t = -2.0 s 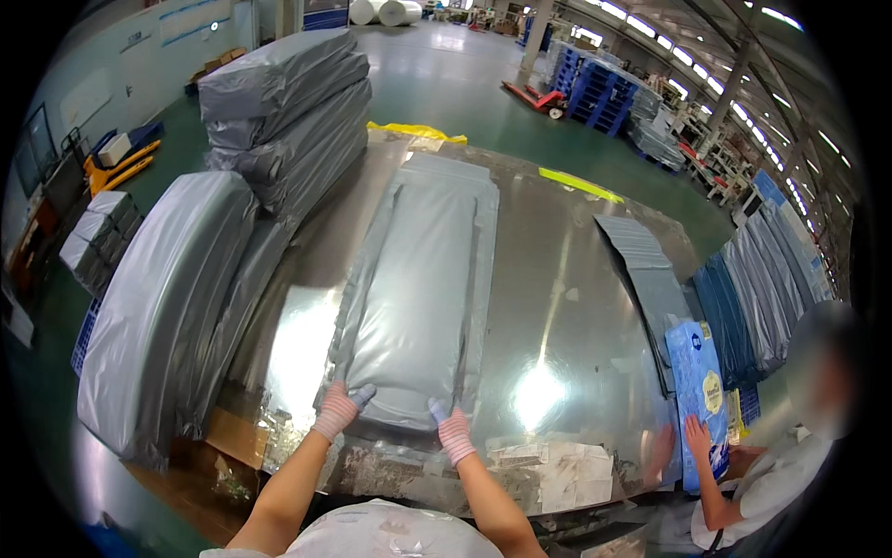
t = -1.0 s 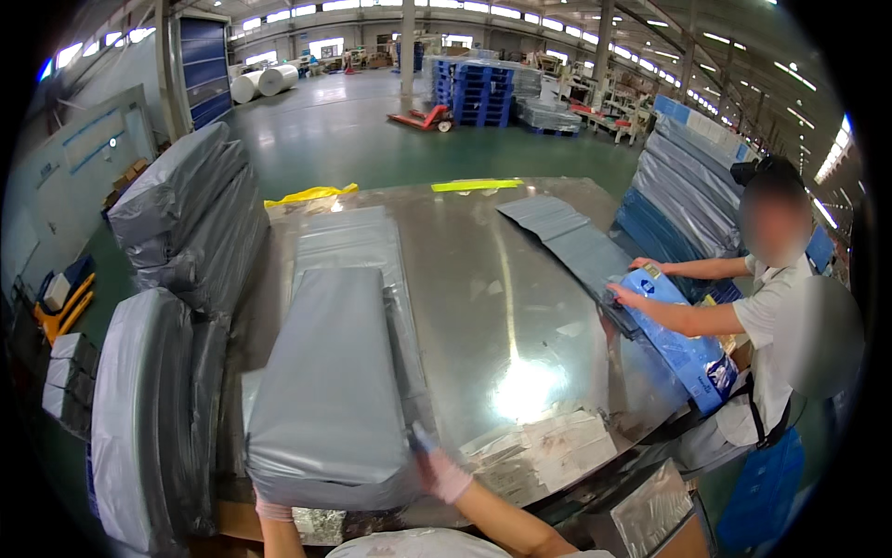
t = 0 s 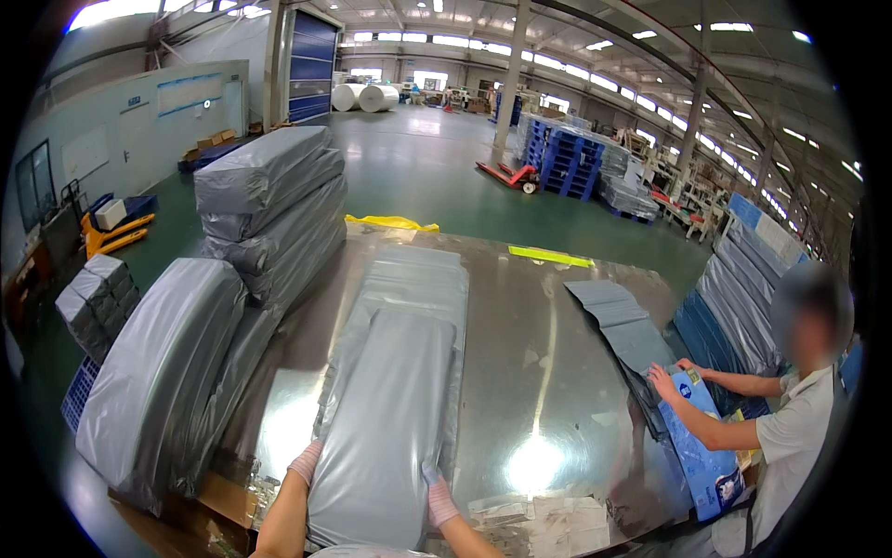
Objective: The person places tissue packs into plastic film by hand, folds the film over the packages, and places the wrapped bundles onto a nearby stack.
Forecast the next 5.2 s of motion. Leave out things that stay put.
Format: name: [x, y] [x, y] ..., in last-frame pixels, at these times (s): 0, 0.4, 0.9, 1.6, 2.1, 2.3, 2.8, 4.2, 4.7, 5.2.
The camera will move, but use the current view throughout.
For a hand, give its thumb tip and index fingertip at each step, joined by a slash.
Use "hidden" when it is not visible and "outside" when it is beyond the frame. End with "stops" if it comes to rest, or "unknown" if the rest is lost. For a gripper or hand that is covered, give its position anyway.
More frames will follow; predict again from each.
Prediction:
gray plastic-wrapped tissue pack: [386, 418] [356, 384] [81, 337] [96, 332] [123, 325] [134, 324] stops
left hand: [334, 429]/[348, 442] [278, 415]/[306, 420] [74, 387]/[90, 357] [126, 306]/[116, 294] [103, 299]/[99, 295] [104, 298]/[105, 284] [121, 300]/[130, 295] [391, 430]/[388, 410] [382, 437]/[372, 417] [322, 450]/[304, 434]
right hand: [425, 467]/[417, 467] [407, 479]/[409, 462] [214, 447]/[224, 392] [144, 417]/[178, 380] [135, 407]/[145, 382] [181, 450]/[178, 429] [456, 549]/[474, 544] [496, 537]/[524, 530] stops

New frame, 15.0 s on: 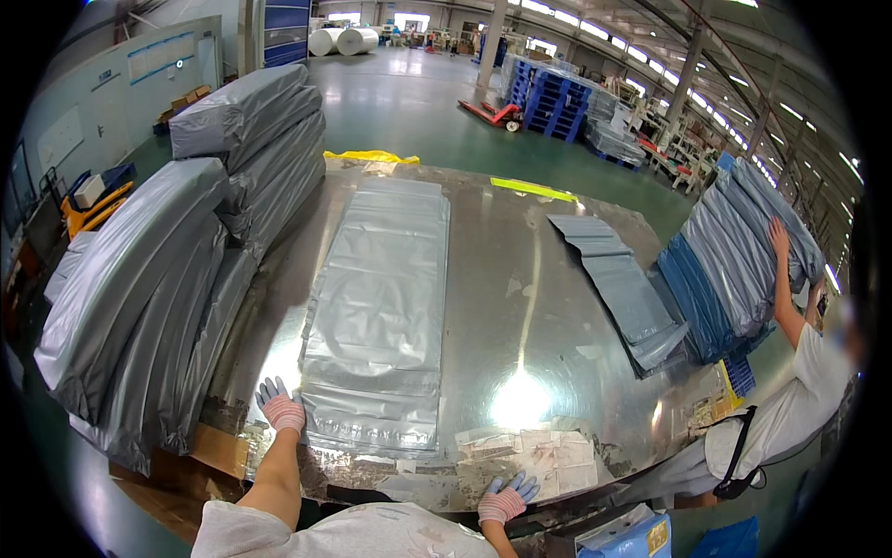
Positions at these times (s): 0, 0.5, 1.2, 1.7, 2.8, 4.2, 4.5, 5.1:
flat gray plastic film bag: [382, 296] [382, 296] [382, 296] [382, 296] [382, 276] [383, 255] stops

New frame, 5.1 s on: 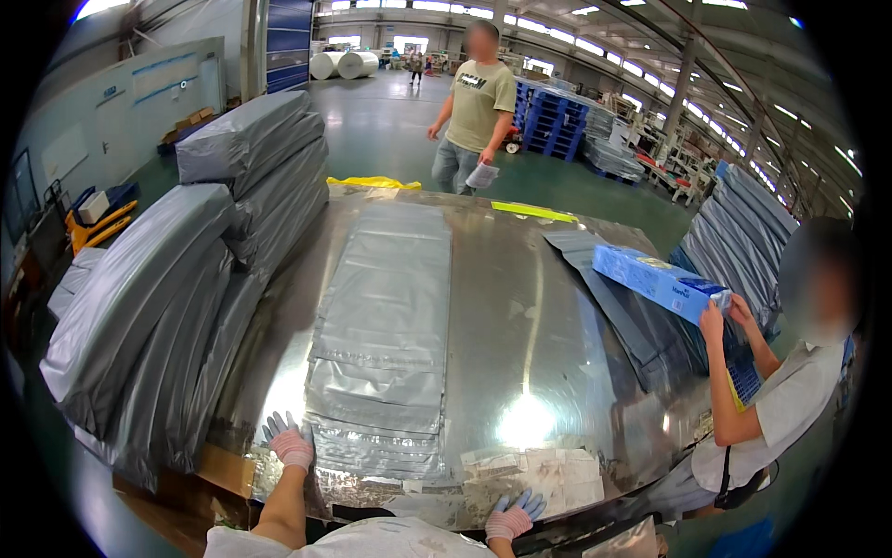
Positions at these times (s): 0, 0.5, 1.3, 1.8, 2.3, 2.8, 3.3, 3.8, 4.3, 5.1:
left hand: [307, 426]/[285, 412] [309, 426]/[285, 413] [314, 429]/[296, 418] [319, 431]/[301, 416] [320, 461]/[307, 438] [320, 464]/[308, 440] [309, 478]/[304, 456] [308, 482]/[302, 460] [313, 482]/[308, 461] [316, 479]/[313, 456]
right hand: [505, 499]/[532, 493] [509, 498]/[532, 493] [499, 476]/[523, 464] [434, 441]/[450, 420] [443, 468]/[461, 453] [485, 504]/[506, 494] [484, 500]/[509, 496] [446, 503]/[476, 499] [467, 503]/[489, 507] [400, 450]/[427, 435]

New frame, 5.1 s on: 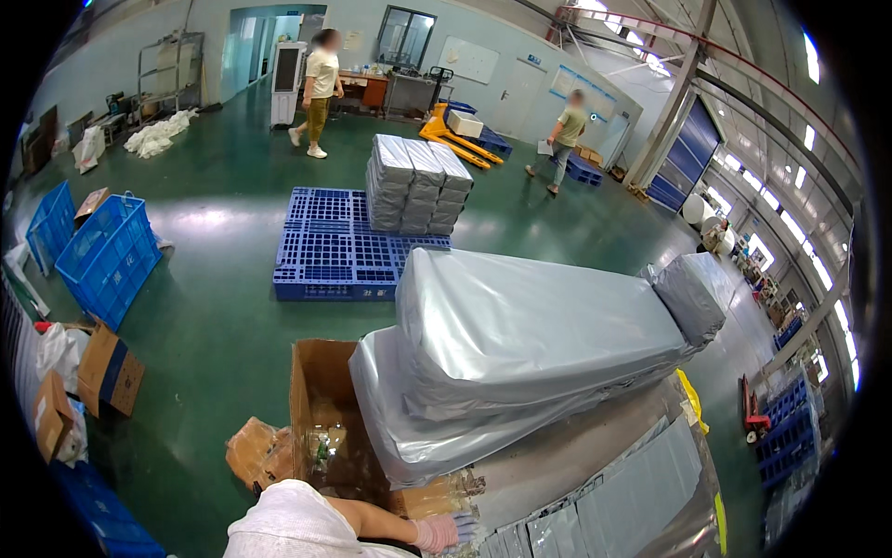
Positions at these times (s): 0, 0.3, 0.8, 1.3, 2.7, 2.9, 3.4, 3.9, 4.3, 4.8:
left hand: [454, 549]/[474, 536] [453, 550]/[473, 537] [454, 549]/[473, 536] [455, 548]/[471, 535] [444, 539]/[463, 524] [449, 538]/[470, 524] [464, 535]/[484, 518] [490, 539]/[509, 521] outside outside

